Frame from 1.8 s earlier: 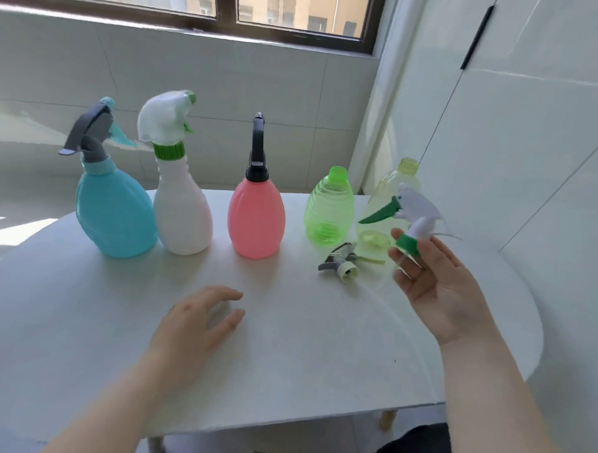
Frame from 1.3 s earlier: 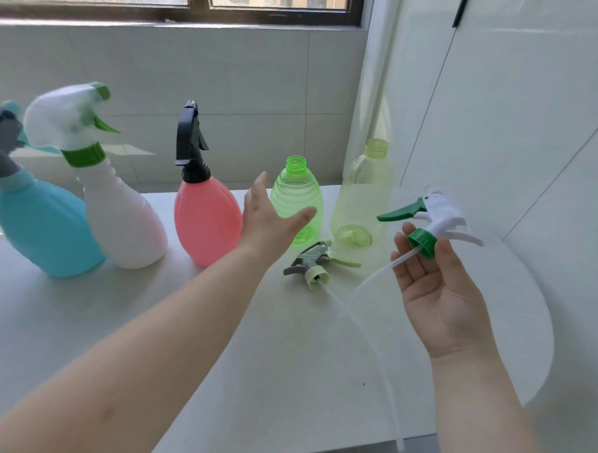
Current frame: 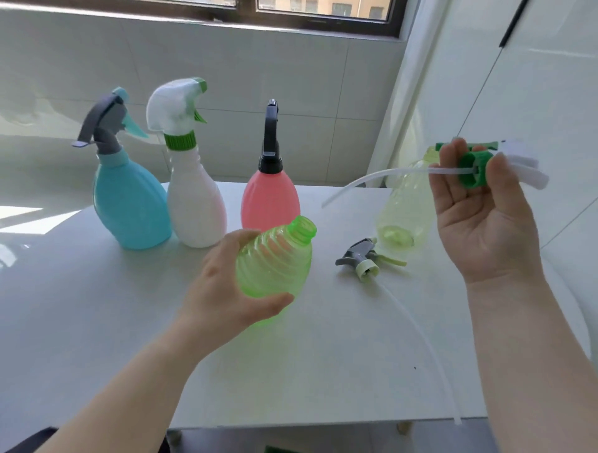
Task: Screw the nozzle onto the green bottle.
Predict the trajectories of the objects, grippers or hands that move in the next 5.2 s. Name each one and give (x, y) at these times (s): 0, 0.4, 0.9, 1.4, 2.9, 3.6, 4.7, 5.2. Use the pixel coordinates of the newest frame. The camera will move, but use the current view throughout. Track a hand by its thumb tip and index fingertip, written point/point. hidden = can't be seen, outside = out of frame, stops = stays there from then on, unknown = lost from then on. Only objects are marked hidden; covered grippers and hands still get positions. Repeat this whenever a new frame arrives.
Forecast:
green ribbed bottle: (275, 262) (285, 260) (293, 266) (280, 272) (273, 274) (274, 276) (277, 273) (271, 264)
white and green spray nozzle: (505, 161) (416, 172) (339, 193) (303, 193) (279, 197) (276, 198) (275, 193) (298, 190)
left hand: (293, 304)/(269, 241) (302, 302)/(281, 232) (310, 303)/(287, 237) (302, 306)/(270, 243) (293, 304)/(265, 243) (292, 304)/(265, 241) (289, 309)/(266, 238) (287, 300)/(258, 237)
right hand: (510, 162)/(483, 152) (398, 187)/(387, 177) (319, 231)/(311, 210) (263, 232)/(294, 213) (258, 243)/(288, 223) (258, 244)/(259, 215) (260, 227)/(256, 219) (257, 216)/(242, 224)

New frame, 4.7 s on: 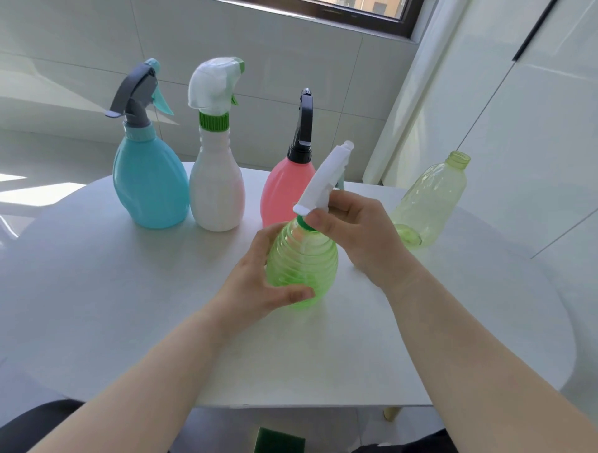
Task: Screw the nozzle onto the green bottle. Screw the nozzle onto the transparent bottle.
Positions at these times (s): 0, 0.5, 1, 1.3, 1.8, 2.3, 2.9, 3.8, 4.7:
green ribbed bottle: (303, 262) (299, 252) (298, 242) (296, 246) (357, 202) (352, 203) (359, 212) stops
white and green spray nozzle: (323, 183) (350, 183) (361, 165) (350, 173) (416, 130) (376, 135) (381, 139) stops
gray and pale green spray nozzle: (397, 256) (397, 256) (397, 256) (397, 256) (397, 256) (397, 256) (397, 256) (453, 238) outside
left hand: (318, 297)/(297, 227) (311, 289)/(289, 225) (312, 293)/(290, 222) (313, 292)/(276, 218) (311, 285)/(291, 231) (312, 290)/(304, 249) (312, 290)/(305, 251) (306, 288)/(301, 257) (451, 218)/(408, 164)
right hand: (299, 216)/(298, 207) (295, 204)/(290, 210) (302, 189)/(308, 199) (297, 188)/(295, 201) (370, 156)/(375, 149) (358, 166)/(353, 165) (360, 170)/(369, 153) (409, 242)/(407, 237) (560, 257)/(559, 254)

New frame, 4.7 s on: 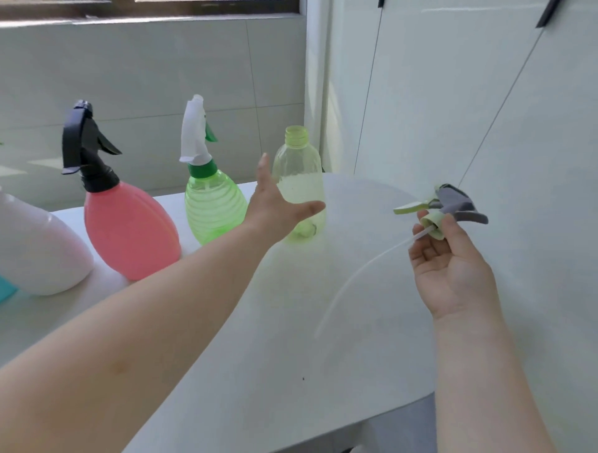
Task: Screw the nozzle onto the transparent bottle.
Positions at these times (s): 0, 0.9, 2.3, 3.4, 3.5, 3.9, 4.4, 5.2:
transparent yellowish bottle: (299, 182) (150, 327) (152, 336) (115, 313) (120, 315) (142, 306) (136, 310) (140, 303)
left hand: (322, 200)/(265, 151) (167, 357)/(148, 257) (191, 383)/(147, 290) (166, 343)/(104, 274) (168, 337)/(97, 274) (163, 335)/(130, 257) (164, 334)/(116, 265) (172, 327)/(118, 260)
right hand: (434, 214)/(430, 211) (424, 203)/(424, 198) (247, 233)/(232, 222) (48, 255)/(11, 248) (49, 256)/(7, 249) (40, 257)/(11, 235) (44, 252)/(17, 247) (50, 255)/(21, 236)

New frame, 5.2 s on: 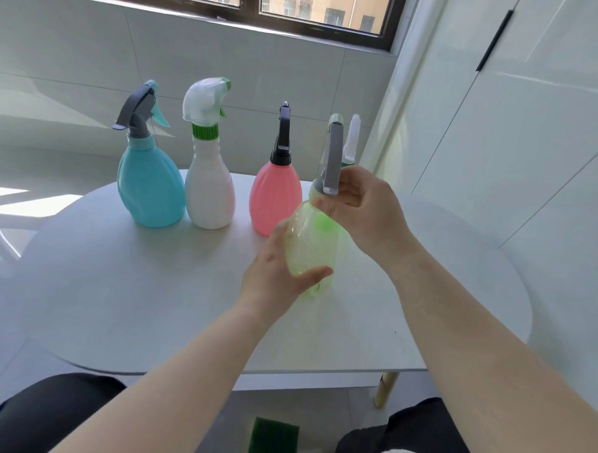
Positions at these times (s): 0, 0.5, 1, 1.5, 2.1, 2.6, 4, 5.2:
transparent yellowish bottle: (312, 245) (316, 246) (328, 243) (330, 244) (337, 248) (337, 251) (336, 251) (352, 247)
gray and pale green spray nozzle: (330, 159) (344, 158) (351, 161) (353, 161) (361, 165) (365, 164) (364, 161) (369, 166)
left hand: (329, 266)/(295, 214) (331, 276)/(306, 215) (339, 274)/(307, 214) (347, 268)/(312, 207) (349, 273)/(313, 213) (344, 271)/(331, 211) (344, 272)/(327, 211) (362, 268)/(333, 218)
right hand: (307, 198)/(318, 183) (324, 200)/(329, 191) (321, 200)/(344, 185) (333, 198)/(333, 188) (332, 205)/(354, 191) (339, 200)/(343, 188) (331, 197)/(345, 176) (354, 201)/(368, 190)

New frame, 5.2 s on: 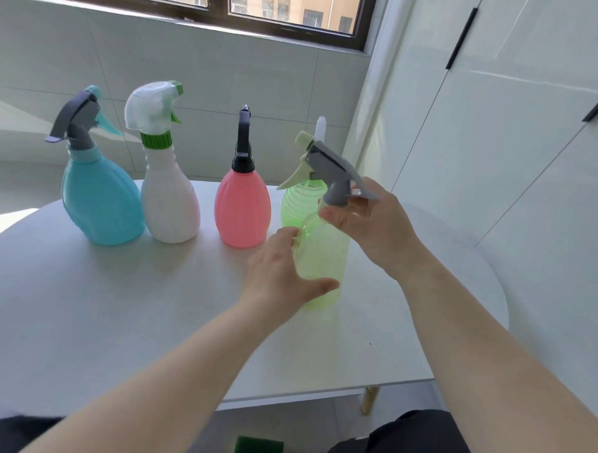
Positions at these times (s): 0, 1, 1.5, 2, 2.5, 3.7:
transparent yellowish bottle: (321, 257) (318, 261) (319, 259) (319, 261) (334, 286) (310, 268)
gray and pale green spray nozzle: (330, 172) (332, 171) (333, 170) (335, 171) (366, 169) (332, 164)
left hand: (332, 279)/(301, 226) (327, 283)/(309, 221) (327, 282)/(311, 219) (323, 285)/(316, 221) (339, 350)/(327, 260) (324, 321)/(291, 248)
right hand: (316, 209)/(331, 197) (307, 207)/(325, 190) (319, 209)/(340, 182) (316, 216)/(320, 190) (324, 220)/(317, 219) (296, 247)/(313, 211)

